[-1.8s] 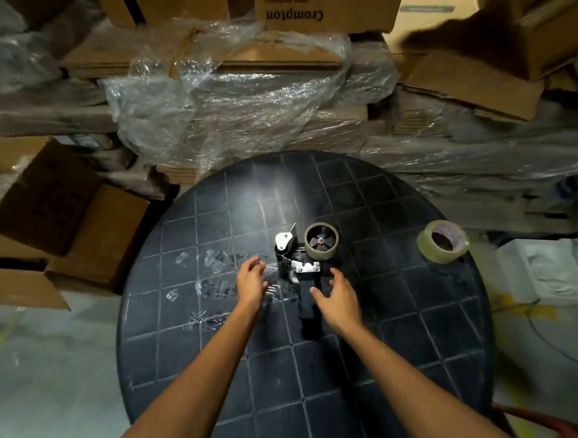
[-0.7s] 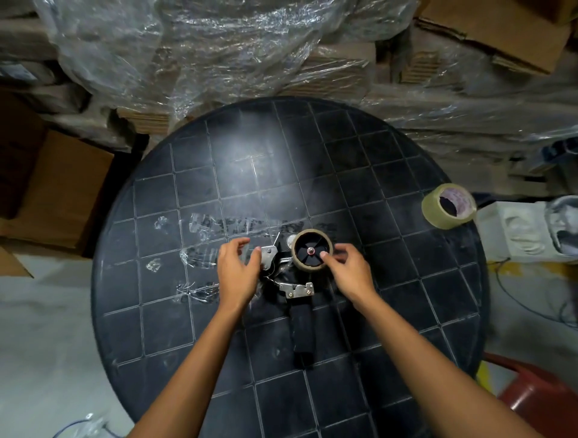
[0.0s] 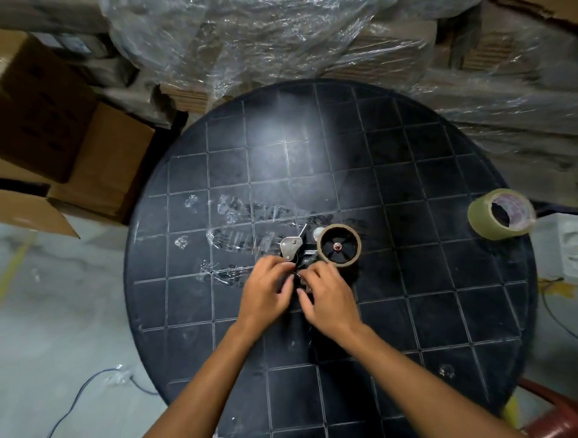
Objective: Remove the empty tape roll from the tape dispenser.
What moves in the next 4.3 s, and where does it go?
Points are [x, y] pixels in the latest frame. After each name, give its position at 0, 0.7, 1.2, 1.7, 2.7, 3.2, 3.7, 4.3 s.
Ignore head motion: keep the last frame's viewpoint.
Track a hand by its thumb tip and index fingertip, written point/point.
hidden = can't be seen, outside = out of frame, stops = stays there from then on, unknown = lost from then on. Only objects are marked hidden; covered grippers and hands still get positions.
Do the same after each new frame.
black handheld tape dispenser: [310, 264] [308, 253] [306, 258] [316, 270] [314, 273] [317, 272] [312, 273] [321, 280]
left hand: [289, 275]/[292, 266] [301, 245]/[304, 225] [302, 242]/[302, 222] [335, 227]/[330, 224] [327, 234]/[334, 227] [301, 220]/[300, 216] [291, 271]/[286, 259] [307, 232]/[304, 226]
right hand: [301, 290]/[304, 277] [296, 269]/[297, 264] [305, 277]/[304, 265] [347, 235]/[352, 231] [340, 244]/[348, 240] [341, 245]/[352, 224] [312, 256]/[325, 226] [314, 260]/[326, 225]

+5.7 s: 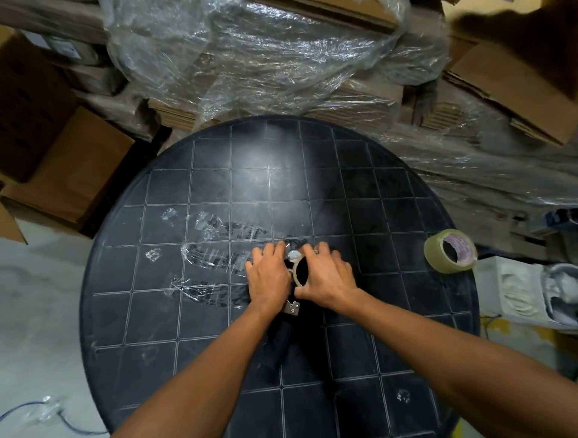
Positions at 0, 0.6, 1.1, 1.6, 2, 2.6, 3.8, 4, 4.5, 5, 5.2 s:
nearly empty cardboard tape roll: [307, 270] [319, 274] [315, 272] [322, 271] [319, 272] [316, 274] [322, 279] [348, 262] [402, 213] [394, 214] [401, 213]
left hand: [279, 259]/[282, 243] [290, 260]/[286, 248] [286, 258]/[285, 255] [290, 256]/[290, 256] [288, 256]/[288, 257] [289, 253]/[288, 256] [295, 258]/[304, 262] [334, 254]/[340, 251] [399, 198]/[398, 199] [393, 211]/[385, 205] [373, 205]/[374, 195]
right hand: [293, 291]/[304, 254] [318, 284]/[323, 281] [325, 272]/[331, 266] [331, 273]/[337, 263] [324, 271]/[324, 255] [327, 268]/[333, 257] [340, 282]/[341, 274] [372, 266]/[373, 259] [424, 212]/[424, 213] [417, 215]/[417, 208] [422, 208]/[423, 203]

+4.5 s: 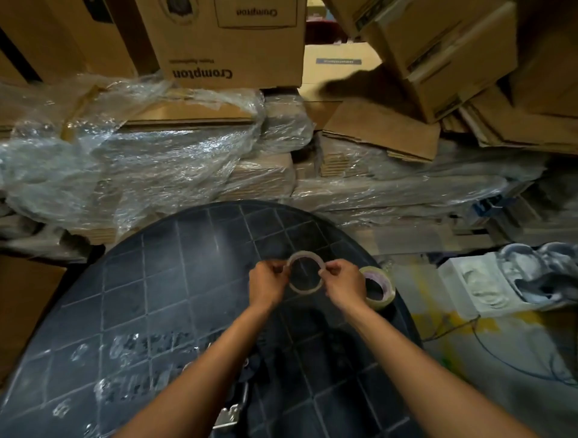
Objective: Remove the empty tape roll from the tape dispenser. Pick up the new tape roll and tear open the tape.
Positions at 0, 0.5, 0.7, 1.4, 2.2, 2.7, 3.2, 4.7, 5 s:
black handheld tape dispenser: [231, 402] [231, 402] [231, 402] [225, 403] [180, 380] [178, 391] stops
nearly empty cardboard tape roll: [305, 273] [314, 268] stops
full yellowish tape roll: [377, 287] [377, 287] [377, 287] [377, 287] [377, 287] [368, 288] [365, 291] [203, 352] [207, 356]
left hand: [290, 264]/[292, 264] [307, 268]/[301, 263] [280, 273]/[278, 263] [195, 398]/[184, 377] [168, 354]/[143, 339] [337, 295]/[339, 285] [361, 287]/[353, 278] [92, 425]/[144, 432] outside
right hand: [318, 269]/[320, 269] [330, 265]/[330, 257] [327, 259]/[329, 253] outside [225, 393]/[231, 382] [376, 297]/[373, 292] [380, 288]/[389, 281] [150, 437]/[166, 410] outside/[160, 414]

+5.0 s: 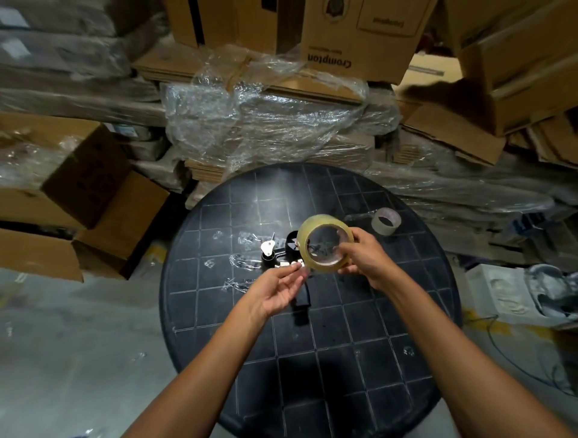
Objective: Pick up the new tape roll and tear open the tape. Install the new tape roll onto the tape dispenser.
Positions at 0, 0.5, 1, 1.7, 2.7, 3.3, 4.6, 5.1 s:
full yellowish tape roll: [325, 243] [320, 244] [312, 234] [295, 200] [307, 218] [312, 236] [386, 204] [336, 234]
left hand: [300, 270]/[304, 268] [294, 258]/[297, 243] [280, 232]/[285, 224] [279, 231]/[278, 225] [292, 215]/[293, 218] [285, 219]/[281, 224] [333, 189]/[333, 198] [279, 237]/[285, 242]
right hand: [338, 251]/[334, 239] [324, 263]/[329, 224] [300, 219]/[319, 223] [301, 192]/[309, 212] [299, 199]/[308, 199] [303, 235]/[310, 240] [377, 216]/[367, 194] [341, 258]/[325, 212]

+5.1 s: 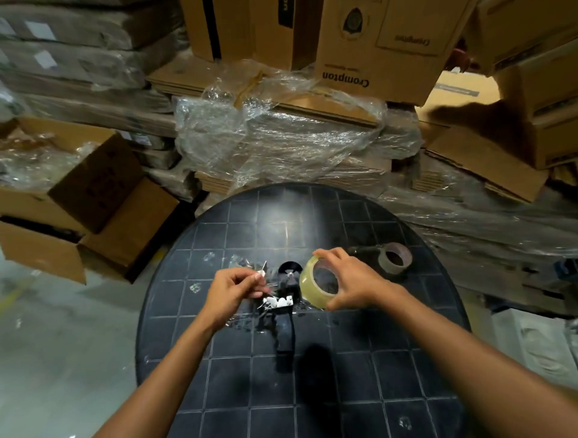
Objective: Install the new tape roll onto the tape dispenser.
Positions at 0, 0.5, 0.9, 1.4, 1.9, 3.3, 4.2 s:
full yellowish tape roll: [321, 282] [292, 272] [287, 272] [284, 273] [286, 282] [285, 289] [292, 286]
left hand: [259, 277]/[264, 283] [235, 293]/[240, 294] [238, 304]/[242, 304] [238, 310]/[243, 310] [233, 317]/[239, 315] [231, 319]/[235, 315] [286, 276]/[280, 278]
right hand: [326, 309]/[314, 251] [305, 289]/[282, 255] [307, 288]/[275, 259] [286, 293]/[272, 264] [275, 262]/[281, 266] [268, 279]/[270, 270] [300, 284]/[299, 281]

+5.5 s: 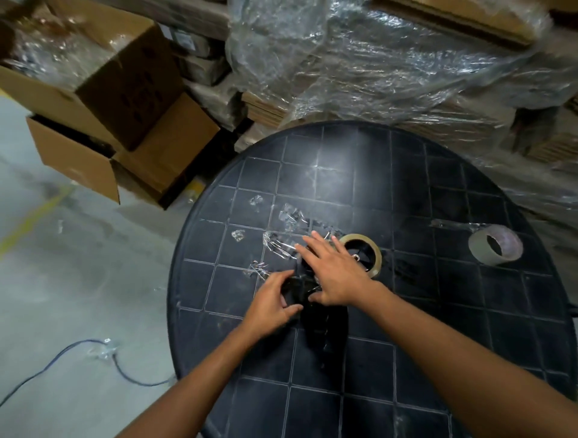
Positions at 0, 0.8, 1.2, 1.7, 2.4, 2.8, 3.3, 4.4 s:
black handheld tape dispenser: [316, 294] [310, 287] [314, 284] [330, 287] [349, 290] [343, 281] [322, 276] [312, 287]
full yellowish tape roll: [359, 256] [359, 256] [359, 256] [359, 256] [372, 248] [337, 226] [316, 230] [299, 261]
left hand: [299, 309]/[294, 275] [290, 280]/[296, 256] [284, 270]/[289, 249] [310, 264]/[307, 254] [292, 292]/[294, 288] [283, 281]/[289, 275] [267, 266]/[277, 264] [274, 288]/[281, 265]
right hand: [308, 298]/[297, 242] [305, 283]/[300, 238] [307, 270]/[312, 233] [329, 294]/[360, 302] [342, 332]/[349, 328] [363, 326]/[365, 323] [330, 300]/[348, 300] [335, 299]/[339, 298]

